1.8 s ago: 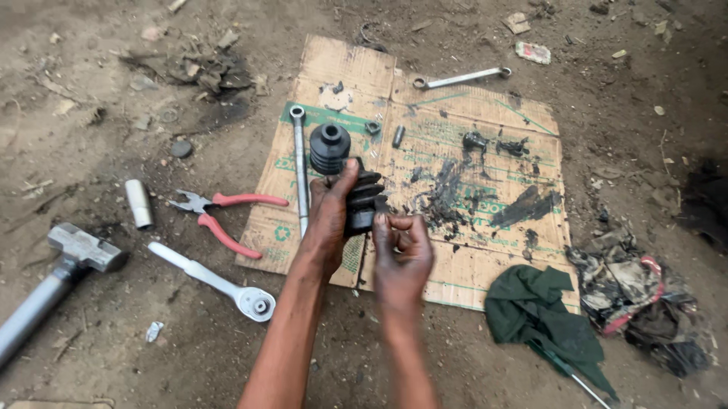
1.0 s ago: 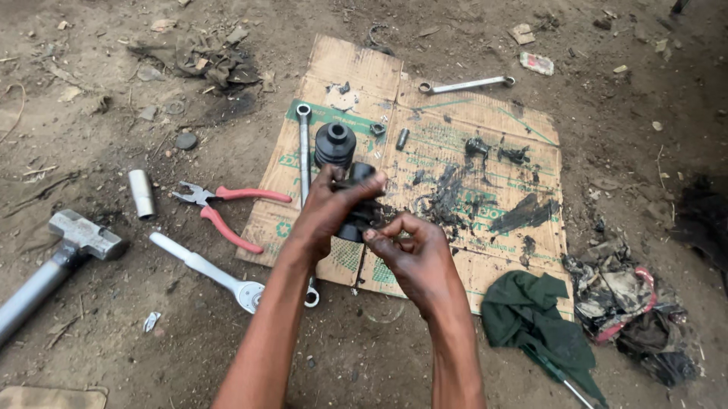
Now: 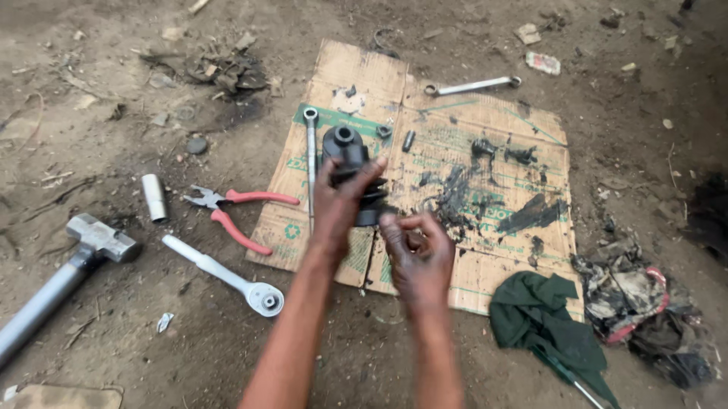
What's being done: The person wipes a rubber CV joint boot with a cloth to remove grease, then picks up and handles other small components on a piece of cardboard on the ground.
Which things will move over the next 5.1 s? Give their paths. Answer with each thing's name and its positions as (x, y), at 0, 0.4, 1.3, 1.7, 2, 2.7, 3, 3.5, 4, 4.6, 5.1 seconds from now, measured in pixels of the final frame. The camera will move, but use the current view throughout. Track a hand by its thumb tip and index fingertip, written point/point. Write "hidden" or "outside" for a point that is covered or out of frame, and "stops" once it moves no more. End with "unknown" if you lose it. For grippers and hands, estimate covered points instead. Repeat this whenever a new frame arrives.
black ribbed rubber CV boot: (363, 191) (378, 188) (372, 198) (383, 198) (375, 196) (371, 195) (365, 196) (356, 194) (379, 203) (409, 207) (404, 206)
flat metal scraper blade: hidden hidden (380, 214) (396, 214) (408, 213) (434, 212) (469, 224) (612, 280) (657, 307) (646, 328) (586, 313)
left hand: (381, 162)/(365, 164) (390, 164)/(373, 166) (382, 170)/(369, 171) (394, 170)/(373, 172) (372, 158)/(372, 172) (342, 159)/(365, 176) (333, 152)/(361, 165) (326, 162)/(353, 169) (355, 170)/(374, 174) (387, 175)/(408, 184) (386, 172)/(407, 180)
right hand: (386, 219)/(391, 234) (389, 215)/(389, 229) (389, 223)/(391, 221) (390, 213)/(394, 208) (392, 227)/(392, 220) (425, 219)/(431, 221) (471, 233)/(482, 218) (611, 290)/(620, 285) (649, 321)/(653, 318) (653, 345)/(644, 345) (590, 328)/(580, 328)

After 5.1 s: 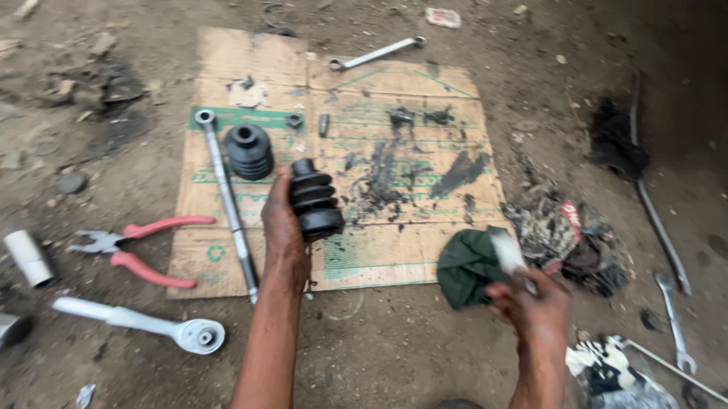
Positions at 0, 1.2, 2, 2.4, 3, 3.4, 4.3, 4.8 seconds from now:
black ribbed rubber CV boot: (313, 200) (293, 212) (295, 216) (287, 219) (281, 217) (275, 218) (268, 230) (262, 221)
flat metal scraper blade: (510, 257) (312, 256) (342, 237) (313, 255) (361, 208) (333, 229) (385, 210) (616, 244)
left hand: (283, 169)/(311, 170) (324, 216)/(302, 185) (321, 206)/(274, 186) (321, 202)/(273, 193) (287, 181)/(258, 183) (290, 187)/(262, 190) (214, 196)/(261, 189) (207, 184)/(265, 183)
right hand: (515, 270)/(507, 272) (330, 251)/(339, 288) (356, 226)/(356, 258) (325, 255)/(326, 272) (372, 195)/(365, 186) (345, 218)/(341, 216) (368, 213)/(375, 211) (475, 236)/(475, 229)

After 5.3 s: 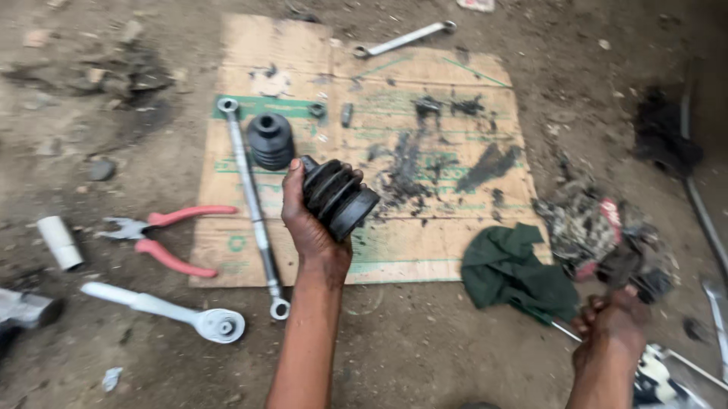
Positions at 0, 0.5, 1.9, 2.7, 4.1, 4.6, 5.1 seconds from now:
black ribbed rubber CV boot: (337, 198) (384, 201) (352, 206) (324, 217) (340, 196) (334, 201) (340, 222)
flat metal scraper blade: (620, 270) hidden (550, 256) stops
dark green cloth: (512, 273) (512, 273) (508, 263) (442, 295) (383, 255) (397, 264) (410, 253)
left hand: (292, 165)/(322, 161) (351, 165)/(370, 168) (315, 175)/(335, 173) (289, 178)/(316, 179) (381, 206)/(355, 168) (383, 191)/(359, 194) (370, 203)/(344, 187)
right hand: (617, 289)/(606, 292) (589, 281)/(595, 274) (522, 249)/(530, 254) (456, 242)/(460, 232) (332, 193)/(330, 184) (342, 214)/(344, 198) (398, 195)/(391, 181)

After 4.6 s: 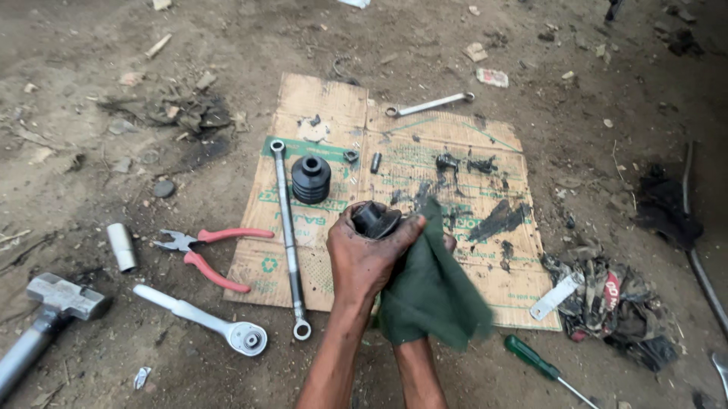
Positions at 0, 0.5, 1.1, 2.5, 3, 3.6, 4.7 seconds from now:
black ribbed rubber CV boot: (377, 227) (380, 246) (331, 225) (376, 275) (370, 272) (359, 250) (383, 217)
dark green cloth: (430, 286) (438, 280) (438, 286) (450, 254) (440, 295) (409, 301) (430, 224)
left hand: (421, 222)/(397, 224) (409, 231)/(386, 216) (352, 194)/(304, 161) (410, 267)/(408, 223) (405, 264)/(404, 220) (384, 215)/(346, 204) (425, 218)/(381, 195)
right hand: (379, 240)/(381, 227) (428, 230)/(421, 217) (409, 248)/(421, 224) (537, 269)/(526, 260) (472, 271)/(461, 283) (434, 267)/(431, 250) (437, 233)/(435, 205)

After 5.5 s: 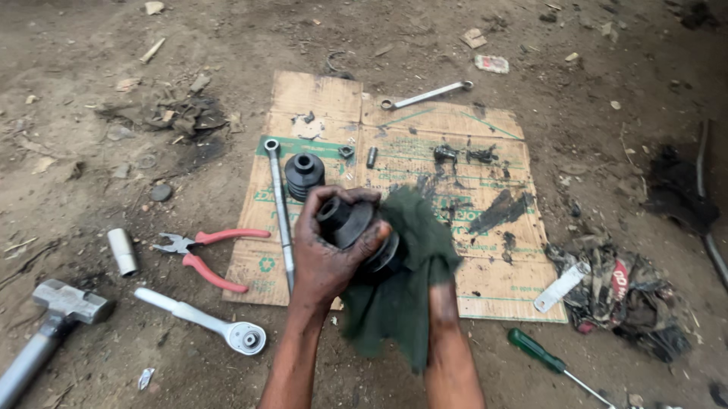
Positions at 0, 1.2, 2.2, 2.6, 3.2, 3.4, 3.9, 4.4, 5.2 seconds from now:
black ribbed rubber CV boot: (357, 233) (329, 221) (357, 218) (387, 229) (356, 214) (355, 228) (359, 209) (385, 236) (333, 227)
dark green cloth: (406, 273) (385, 228) (404, 225) (383, 297) (396, 235) (381, 270) (396, 238) (381, 307) (425, 273)
left hand: (389, 227)/(354, 201) (362, 210)/(334, 196) (393, 211)/(370, 202) (416, 250)/(409, 213) (390, 219)/(375, 194) (391, 242)/(379, 208) (394, 210)/(370, 195) (411, 251)/(396, 221) (344, 197)/(335, 189)
right hand: (434, 240)/(397, 214) (377, 251)/(386, 211) (385, 239)/(401, 207) (407, 219)/(392, 211) (395, 236)/(396, 205) (396, 224)/(377, 215) (380, 244)/(398, 213) (385, 231)/(384, 216) (397, 236)/(395, 233)

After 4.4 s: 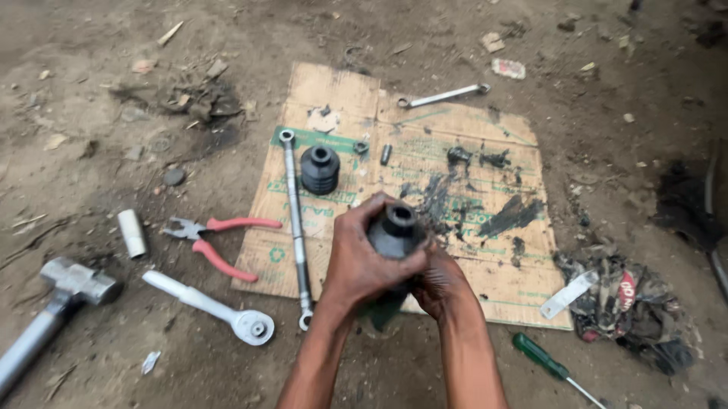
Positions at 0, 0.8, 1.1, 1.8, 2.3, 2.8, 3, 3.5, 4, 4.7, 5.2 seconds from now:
black ribbed rubber CV boot: (397, 234) (347, 223) (347, 219) (356, 208) (365, 224) (383, 210) (373, 216) (361, 215) (395, 225) (363, 212) (348, 211)
dark green cloth: (387, 304) (429, 273) (402, 262) (405, 262) (417, 250) (434, 262) (418, 260) (398, 272) (436, 243) (412, 246) (401, 243)
left hand: (423, 249)/(409, 219) (360, 193)/(349, 185) (375, 196)/(357, 192) (384, 188)/(366, 186) (389, 200)/(372, 196) (390, 195)/(370, 191) (404, 202)/(376, 190) (397, 210)/(368, 199) (431, 226)/(402, 201) (399, 209)/(370, 196) (381, 206)/(353, 190)
right hand: (393, 230)/(391, 214) (402, 234)/(400, 232) (389, 240)/(371, 215) (378, 246)/(357, 230) (408, 225)/(385, 224) (409, 245)/(397, 233) (407, 243)/(394, 232) (355, 263)/(359, 241) (413, 222)/(394, 220) (401, 218)/(383, 212) (372, 252)/(371, 219)

